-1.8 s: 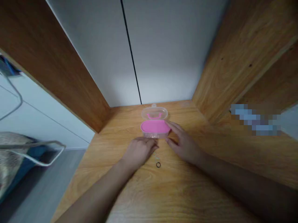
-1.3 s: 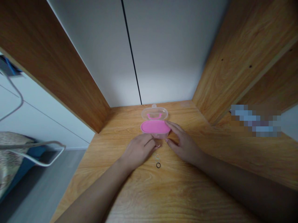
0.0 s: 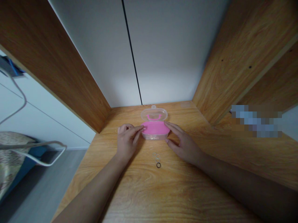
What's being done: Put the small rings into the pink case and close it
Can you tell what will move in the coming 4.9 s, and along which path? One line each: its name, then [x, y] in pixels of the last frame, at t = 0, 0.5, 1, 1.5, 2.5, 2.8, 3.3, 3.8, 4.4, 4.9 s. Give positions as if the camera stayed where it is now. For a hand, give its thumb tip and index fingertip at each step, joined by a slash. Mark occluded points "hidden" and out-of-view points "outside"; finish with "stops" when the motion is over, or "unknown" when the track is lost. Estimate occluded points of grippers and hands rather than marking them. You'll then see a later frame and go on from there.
left hand: [141, 130]/[143, 127] [141, 131]/[145, 127] [138, 132]/[142, 129] [143, 138]/[148, 130] [143, 137]/[147, 127] [144, 137]/[148, 126] [143, 137]/[147, 126] [152, 157]/[156, 151] [149, 158]/[149, 158] [148, 158]/[151, 155]

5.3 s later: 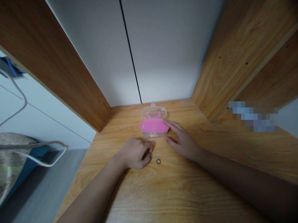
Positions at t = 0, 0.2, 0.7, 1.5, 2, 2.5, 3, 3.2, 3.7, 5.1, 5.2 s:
thin silver ring: [157, 153] [157, 153] hidden hidden hidden hidden hidden [153, 156] [151, 152] hidden hidden
small black ring: [158, 162] [158, 162] [158, 162] [158, 162] [158, 162] [158, 162] [158, 162] [158, 162] [158, 162] [156, 153] [156, 153]
left hand: [147, 156]/[149, 154] [150, 155]/[151, 154] [157, 158]/[159, 159] [149, 160]/[151, 160] [150, 154]/[149, 147] [148, 152]/[149, 153] [150, 161]/[152, 160] [152, 160]/[153, 156] [147, 156]/[152, 151] [154, 156]/[157, 155] [155, 156]/[157, 156]
right hand: [168, 137]/[163, 120] [168, 137]/[163, 120] [168, 138]/[163, 120] [168, 137]/[163, 121] [171, 138]/[163, 120] [170, 138]/[163, 120] [171, 138]/[163, 120] [171, 138]/[164, 120] [173, 139]/[163, 120] [177, 140]/[163, 122] [177, 140]/[163, 122]

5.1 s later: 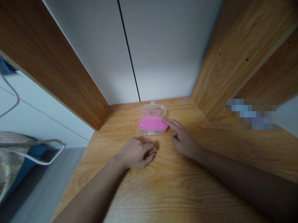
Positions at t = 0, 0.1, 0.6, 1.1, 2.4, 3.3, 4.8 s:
pink case with clear lid: [153, 125] [153, 125] [153, 125] [153, 125] [153, 125] [153, 125] [150, 130]
thin silver ring: hidden hidden hidden [148, 150] [146, 150] [152, 147] [136, 125]
dark metallic ring: [157, 151] [157, 151] [161, 156] [159, 154] stops
left hand: [153, 154]/[155, 153] [153, 154]/[156, 154] [160, 158]/[161, 157] [146, 155]/[150, 149] [143, 154]/[146, 151] [152, 149]/[152, 146] [135, 127]/[135, 125]
right hand: [176, 138]/[162, 120] [175, 138]/[162, 120] [175, 138]/[161, 120] [174, 137]/[162, 120] [173, 138]/[161, 120] [174, 137]/[161, 119] [164, 136]/[159, 130]

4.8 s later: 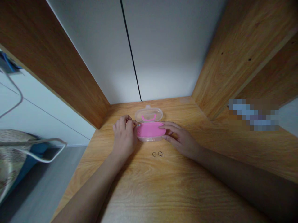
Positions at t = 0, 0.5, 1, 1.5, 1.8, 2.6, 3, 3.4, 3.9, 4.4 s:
left hand: [136, 126]/[136, 124] [137, 127]/[137, 127] [139, 126]/[141, 124] [138, 125]/[139, 123] [138, 126]/[141, 125] [139, 133]/[142, 121] [138, 134]/[140, 122] [134, 126]/[132, 114] [134, 127]/[136, 118] [134, 123]/[135, 116]

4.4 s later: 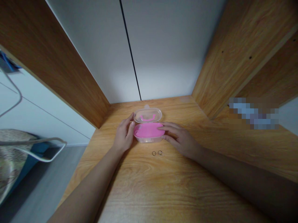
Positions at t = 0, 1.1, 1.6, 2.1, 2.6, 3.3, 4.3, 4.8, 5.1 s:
left hand: [134, 123]/[135, 115] [143, 130]/[140, 124] [146, 133]/[145, 122] [146, 133]/[144, 125] [149, 143]/[150, 132] [159, 156]/[160, 153] [152, 148]/[153, 145] [156, 155]/[156, 150] [155, 154]/[156, 151]

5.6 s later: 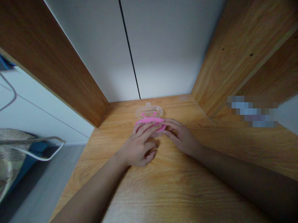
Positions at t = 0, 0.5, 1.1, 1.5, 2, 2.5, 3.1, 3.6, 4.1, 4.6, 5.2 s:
small black ring: hidden hidden [152, 150] [151, 150] [152, 150] [152, 149] [151, 149] [151, 149] [151, 148] [147, 141] [141, 132]
left hand: [154, 151]/[156, 149] [155, 151]/[156, 149] [151, 153]/[153, 151] [149, 154]/[152, 149] [150, 152]/[152, 149] [151, 150]/[152, 148] [150, 152]/[153, 147] [149, 151]/[150, 149] [149, 149]/[150, 148] [145, 143]/[145, 141] [139, 133]/[139, 132]

